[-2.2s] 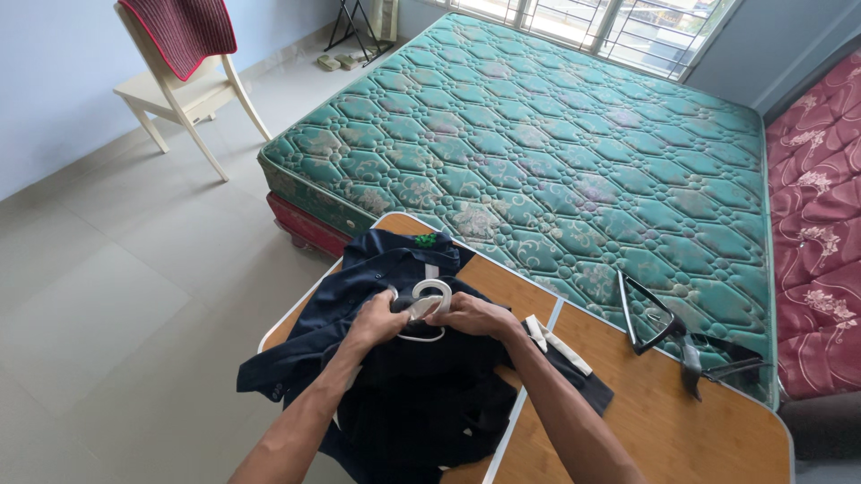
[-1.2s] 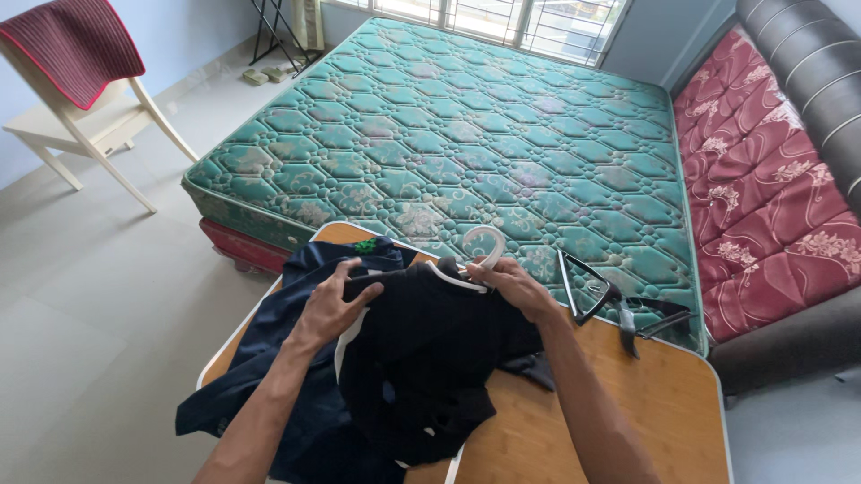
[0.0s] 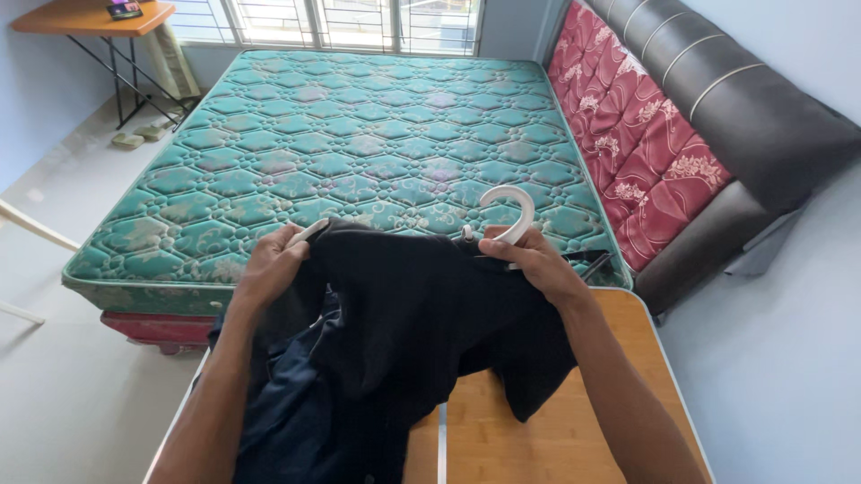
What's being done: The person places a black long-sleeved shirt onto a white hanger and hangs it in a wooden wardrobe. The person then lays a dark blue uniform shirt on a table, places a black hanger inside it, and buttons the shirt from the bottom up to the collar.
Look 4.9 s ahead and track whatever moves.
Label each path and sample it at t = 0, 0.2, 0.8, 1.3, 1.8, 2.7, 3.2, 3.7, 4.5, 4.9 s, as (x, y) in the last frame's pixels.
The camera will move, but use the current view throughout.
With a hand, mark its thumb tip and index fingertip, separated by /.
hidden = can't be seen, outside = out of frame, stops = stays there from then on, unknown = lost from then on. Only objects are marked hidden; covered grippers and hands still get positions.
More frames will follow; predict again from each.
black hoodie with white sleeve stripes: (417, 316) (417, 308) (464, 334) (516, 330) (594, 388) (632, 390) (639, 395) (737, 392) (646, 422) (656, 413)
white plastic hanger: (498, 242) (502, 245) (554, 270) (611, 229) (683, 253) (742, 243) (742, 240) outside (838, 306) (856, 305)
left hand: (299, 249)/(309, 246) (332, 230)/(336, 226) (485, 310)/(452, 320) (532, 298)/(499, 318) (523, 313)/(488, 327) (623, 391)/(600, 397) outside/(622, 419) (482, 476)/(493, 402) (539, 251)/(528, 268) (533, 278)/(522, 241)
right hand: (488, 243)/(487, 251) (491, 247)/(490, 248) (541, 259)/(521, 270) (589, 227)/(580, 241) (660, 250)/(650, 265) (734, 230)/(733, 262) (728, 231)/(728, 264) (853, 224)/(849, 254) (803, 290)/(798, 306) (822, 295)/(816, 314)

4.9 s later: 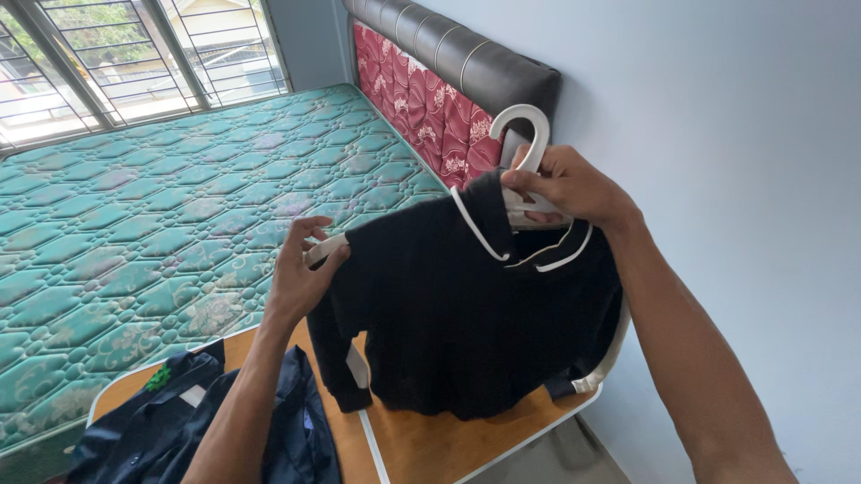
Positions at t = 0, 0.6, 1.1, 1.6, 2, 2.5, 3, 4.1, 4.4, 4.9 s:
black hoodie with white sleeve stripes: (464, 302) (481, 311) (526, 311) (593, 326) (625, 365) (671, 405) outside outside hidden hidden
white plastic hanger: (525, 175) (486, 196) (571, 182) (697, 199) (776, 279) outside outside hidden hidden hidden
left hand: (347, 248)/(330, 223) (436, 230)/(413, 221) (504, 218)/(483, 204) (619, 215)/(598, 196) (673, 275)/(661, 250) (733, 319)/(723, 297) outside outside unknown
right hand: (505, 176)/(514, 191) (554, 137)/(554, 144) (642, 188)/(630, 193) (777, 222)/(817, 210) (835, 339)/outside outside outside unknown

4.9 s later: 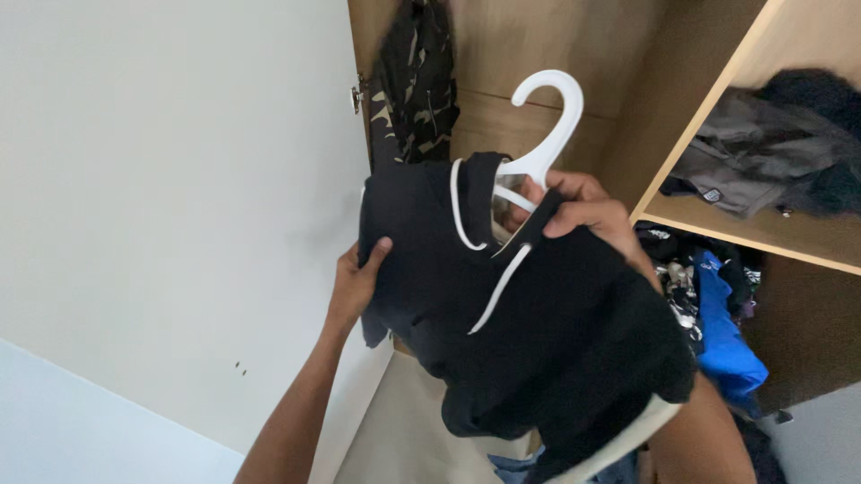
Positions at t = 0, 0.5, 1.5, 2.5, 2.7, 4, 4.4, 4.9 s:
black hoodie with white sleeve stripes: (525, 316) (617, 280) (493, 115) (486, 144) (486, 141) (463, 74) (473, 52) (481, 68)
white plastic hanger: (535, 161) (627, 71) outside (509, 32) (515, 36) outside outside outside
left hand: (389, 240)/(390, 243) (381, 361)/(376, 356) (415, 263)/(406, 250) (396, 245)/(389, 236) (394, 262)/(394, 245) (433, 100)/(431, 89) (453, 53)/(447, 28) (456, 62)/(479, 12)
right hand: (550, 222)/(533, 198) (627, 128)/(609, 121) (524, 8)/(526, 1) (486, 46)/(489, 52) (487, 57)/(497, 51) (473, 1)/(479, 13) outside/(499, 3) (504, 27)/(499, 30)

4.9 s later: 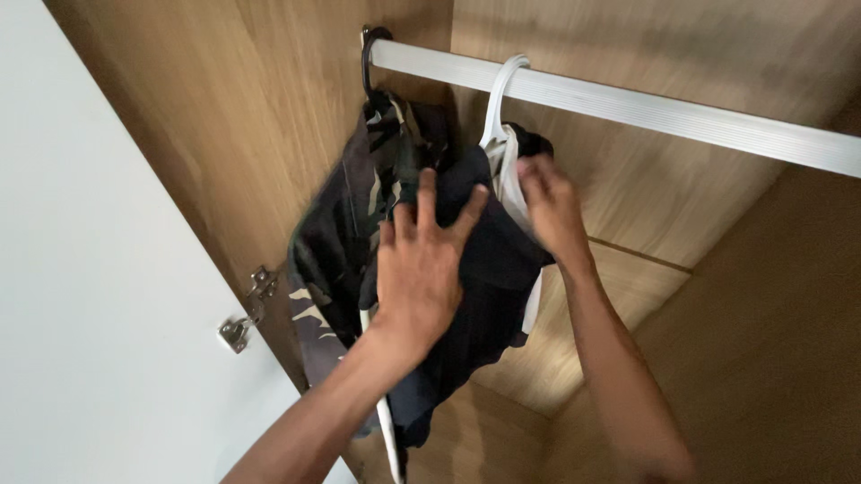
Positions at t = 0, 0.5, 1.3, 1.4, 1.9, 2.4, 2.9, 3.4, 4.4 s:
black hoodie with white sleeve stripes: (478, 276) (455, 274) (432, 260) (437, 265) (429, 285) (418, 277) (437, 275) (457, 325) hidden
left hand: (433, 260)/(479, 186) (412, 244)/(447, 176) (387, 352)/(382, 340) (374, 354)/(377, 344) (362, 356)/(337, 345) (347, 374)/(334, 363) (349, 415)/(320, 363) outside unknown
right hand: (527, 170)/(518, 170) (482, 156)/(492, 110) (473, 270)/(449, 268) (451, 312)/(447, 310) (488, 251)/(490, 246) (483, 263)/(507, 242) (472, 313)/(469, 292) outside unknown

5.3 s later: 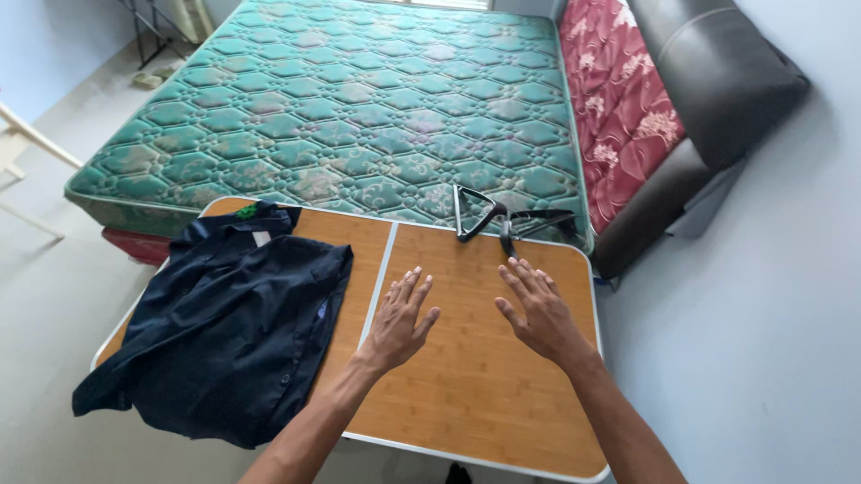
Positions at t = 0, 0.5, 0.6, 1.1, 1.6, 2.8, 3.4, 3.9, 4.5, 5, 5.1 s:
dark blue uniform shirt with patches: (222, 249) (222, 249) (222, 249) (222, 249) (222, 249) (305, 182) (297, 193) (253, 206) (171, 281) (216, 156) (262, 136)
dark blue garment with purple lining: (242, 343) (242, 343) (242, 343) (242, 343) (242, 343) (248, 278) (250, 293) (260, 348) (267, 416) (231, 422) (224, 408)
left hand: (437, 313)/(427, 278) (369, 287)/(357, 260) (350, 284)/(339, 257) (253, 272)/(250, 247) (216, 275)/(179, 250) (271, 159)/(275, 151) (301, 293)/(269, 241) (259, 339)/(250, 310) (224, 406)/(221, 402) (137, 362)/(105, 353) (132, 334)/(127, 329)
right hand: (499, 303)/(503, 267) (423, 267)/(423, 233) (406, 263)/(407, 230) (325, 276)/(330, 246) (326, 293)/(331, 264) (278, 233)/(300, 210) (295, 146)/(284, 147) (249, 145)/(227, 151) (156, 207)/(120, 219) (214, 68)/(190, 66) (252, 59)/(234, 53)

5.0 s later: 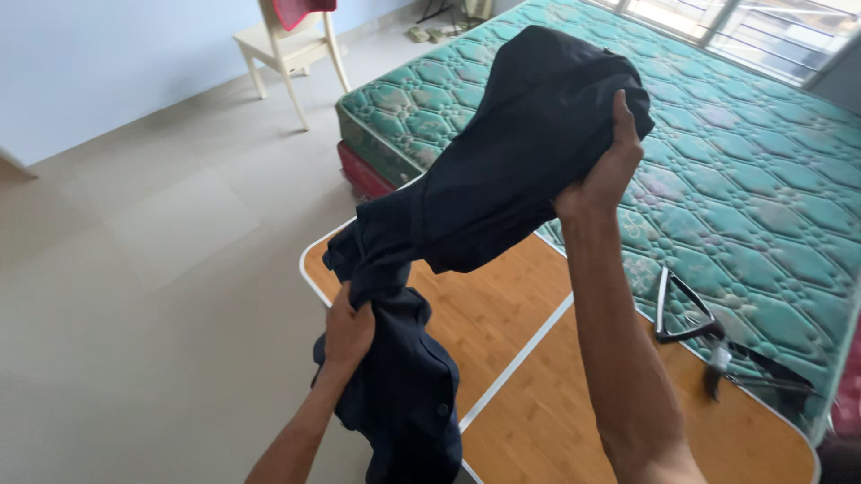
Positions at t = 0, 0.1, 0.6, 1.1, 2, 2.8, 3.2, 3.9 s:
dark blue uniform shirt with patches: (518, 155) (574, 158) (692, 329) (640, 379) (575, 348) (563, 357) (557, 360) (549, 360)
dark blue garment with purple lining: (397, 383) (394, 366) (433, 245) (457, 269) (464, 251) stops
left hand: (366, 293)/(350, 271) (371, 266)/(367, 257) (470, 167)/(472, 152) (461, 260)/(451, 221) (595, 262)/(618, 287) (581, 273)/(580, 265) (579, 246)/(592, 249) (570, 273)/(571, 289)
right hand: (624, 96)/(594, 83) (675, 104)/(650, 88) (736, 314)/(726, 264) (650, 345)/(648, 317) (621, 304)/(628, 287) (630, 325)/(618, 312) (599, 321)/(598, 306) (580, 330)/(601, 288)

